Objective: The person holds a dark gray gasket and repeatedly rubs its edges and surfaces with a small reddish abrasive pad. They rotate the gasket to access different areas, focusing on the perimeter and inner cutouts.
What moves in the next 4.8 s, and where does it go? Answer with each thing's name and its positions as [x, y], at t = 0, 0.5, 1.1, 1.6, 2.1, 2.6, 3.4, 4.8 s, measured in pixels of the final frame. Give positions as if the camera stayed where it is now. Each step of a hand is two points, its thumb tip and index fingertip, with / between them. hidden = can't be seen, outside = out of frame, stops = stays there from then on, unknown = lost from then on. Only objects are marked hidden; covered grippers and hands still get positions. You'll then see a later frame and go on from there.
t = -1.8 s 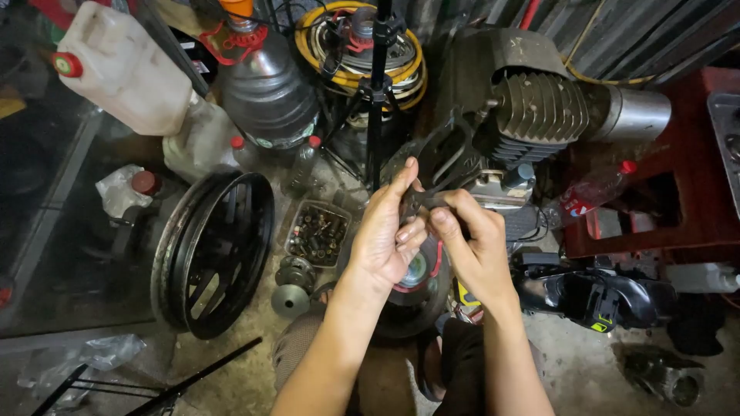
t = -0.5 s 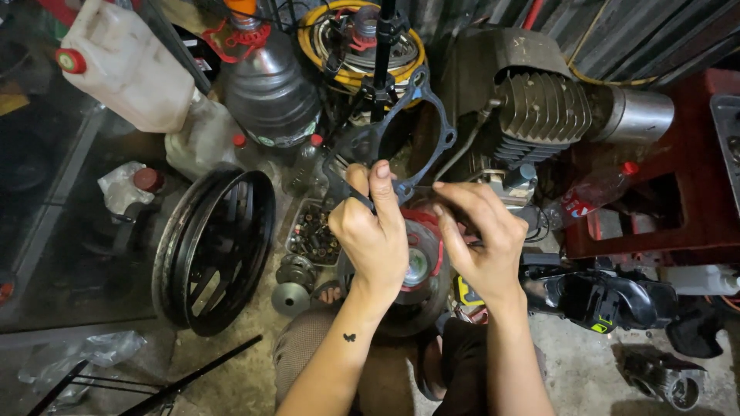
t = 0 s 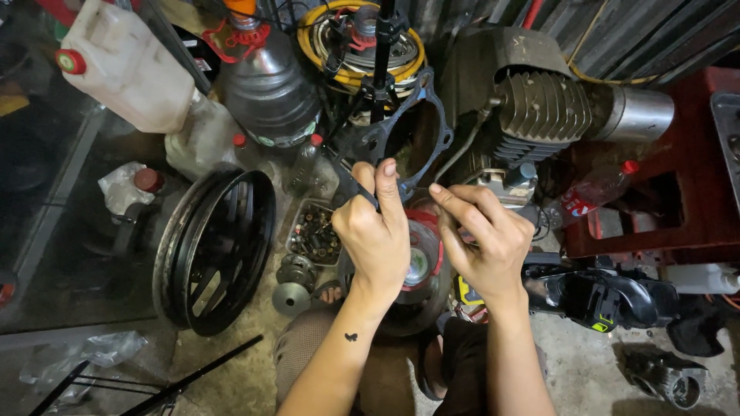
dark gray gasket: [393, 141] [395, 141] [395, 141] [411, 141] [416, 142] [421, 145] [423, 143] [412, 139]
left hand: [390, 163]/[391, 181] [393, 162]/[392, 179] [393, 160]/[390, 180] [410, 160]/[403, 182] [417, 160]/[406, 181] [425, 162]/[409, 185] [423, 159]/[410, 185] [396, 153]/[403, 183]

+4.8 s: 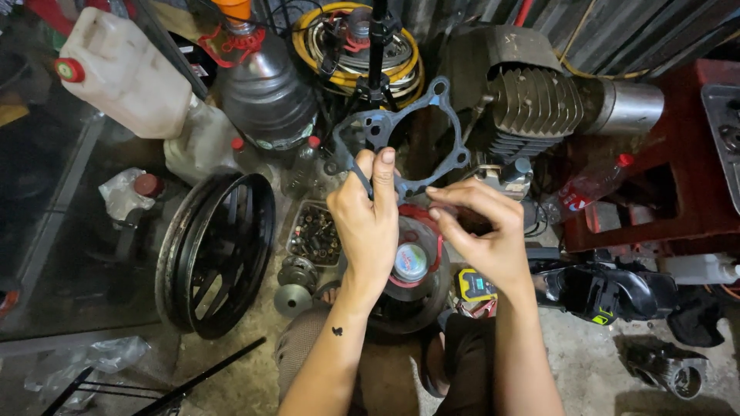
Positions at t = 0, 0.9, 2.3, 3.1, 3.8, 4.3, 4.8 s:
dark gray gasket: [402, 139] [395, 141] [401, 146] [405, 153] [404, 152] [406, 155] [402, 144]

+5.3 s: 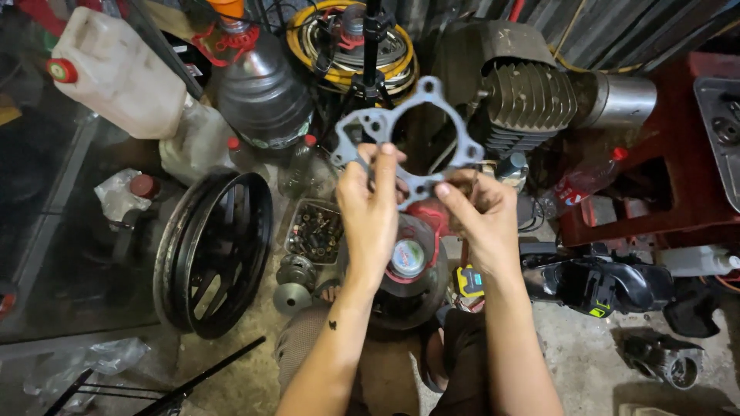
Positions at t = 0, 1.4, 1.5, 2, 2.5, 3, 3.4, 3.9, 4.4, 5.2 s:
dark gray gasket: [409, 144] [411, 149] [411, 149] [418, 147] [407, 147] [404, 148] [381, 145] [397, 145] [407, 149] [430, 153]
small reddish abrasive strip: [469, 196] [450, 192] [450, 192] [449, 193] [458, 196] [467, 198] [481, 198] [443, 193] stops
left hand: [389, 145]/[403, 162] [414, 156]/[413, 196] [413, 156]/[414, 195] [423, 159]/[418, 180] [408, 156]/[410, 193] [405, 157]/[419, 191] [380, 148]/[405, 201] [396, 150]/[404, 187] [412, 152]/[408, 192] [432, 162]/[416, 198]
right hand: [442, 187]/[444, 188] [440, 183]/[447, 189] [440, 184]/[448, 187] [438, 183]/[442, 200] [451, 177]/[436, 210] [432, 194]/[436, 188] [447, 186]/[452, 180] [430, 188]/[434, 181] [428, 186]/[437, 184] [429, 197]/[437, 202]

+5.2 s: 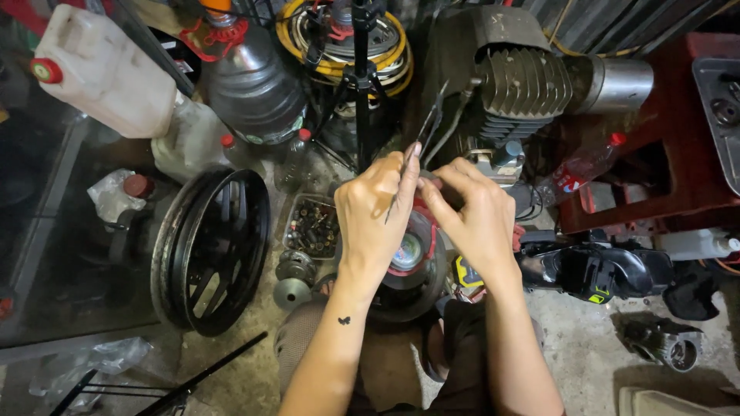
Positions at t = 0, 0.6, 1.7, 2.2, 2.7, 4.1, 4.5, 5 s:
dark gray gasket: [420, 141] [424, 143] [396, 138] [432, 124] [411, 168] [444, 160] [443, 160] [402, 141]
small reddish abrasive strip: [437, 184] [428, 180] [457, 193] [487, 174] [477, 177] [462, 158] [458, 155] [483, 185]
left hand: [422, 151]/[407, 188] [422, 151]/[412, 180] [397, 142]/[408, 188] [334, 132]/[356, 119] [355, 148]/[429, 175] [425, 165]/[432, 157] stops
right hand: [421, 187]/[430, 192] [424, 183]/[427, 215] [425, 189]/[434, 179] [458, 166]/[460, 171] [448, 180]/[453, 175] [454, 158]/[463, 166] [454, 156]/[450, 175] [485, 150]/[474, 148]

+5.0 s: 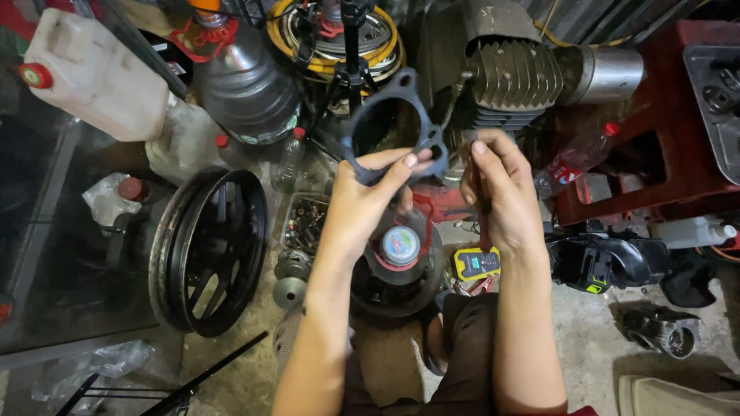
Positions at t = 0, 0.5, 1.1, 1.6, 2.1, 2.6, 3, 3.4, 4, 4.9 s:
dark gray gasket: [393, 136] [416, 167] [419, 179] [425, 193] [410, 176] [401, 164] [393, 163] [438, 117] [397, 126] [408, 141]
small reddish abrasive strip: [476, 179] [477, 173] [475, 176] [474, 177] [474, 178] [473, 179] [482, 213] [468, 219] [470, 183] [445, 170]
left hand: [414, 158]/[424, 151] [424, 192]/[439, 191] [419, 197]/[430, 196] [422, 215]/[434, 212] [412, 198]/[422, 196] [417, 188]/[420, 190] [408, 189]/[414, 190] [352, 126]/[385, 125] [388, 141]/[381, 149] [397, 149]/[385, 160]
right hand: [477, 144]/[466, 142] [477, 169]/[473, 163] [461, 188]/[464, 176] [469, 208]/[465, 201] [468, 175]/[448, 183] [438, 177]/[446, 172] [467, 158]/[458, 152] [486, 143]/[486, 145] [510, 150]/[445, 152] [437, 170]/[435, 193]

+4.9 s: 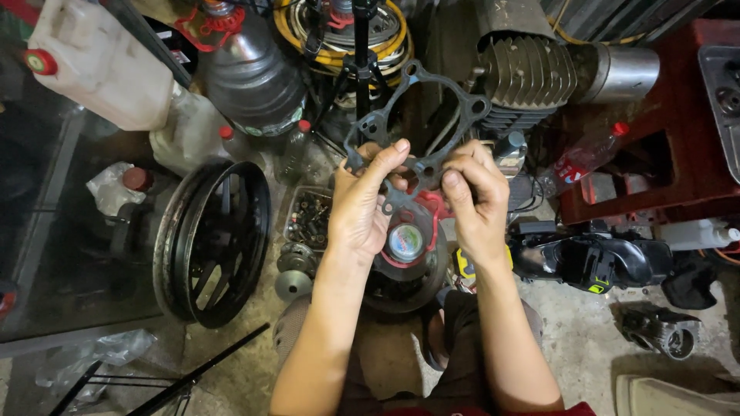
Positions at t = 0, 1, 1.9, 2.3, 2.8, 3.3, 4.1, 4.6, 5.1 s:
small reddish abrasive strip: [453, 169] [455, 165] [468, 157] [450, 167] [454, 168] [447, 175] [452, 173] [468, 162] [495, 151]
left hand: [405, 147]/[393, 157] [415, 147]/[402, 163] [411, 147]/[400, 160] [407, 145]/[398, 159] [412, 147]/[403, 158] [411, 147]/[403, 159] [411, 149]/[405, 159] [413, 149]/[403, 162] [420, 153]/[408, 165]
right hand: [446, 169]/[442, 192] [459, 162]/[435, 188] [464, 160]/[452, 160] [454, 162]/[449, 150] [468, 165]/[459, 149] [451, 173]/[451, 155] [455, 174]/[459, 152] [476, 163]/[478, 143] [504, 146]/[510, 127]

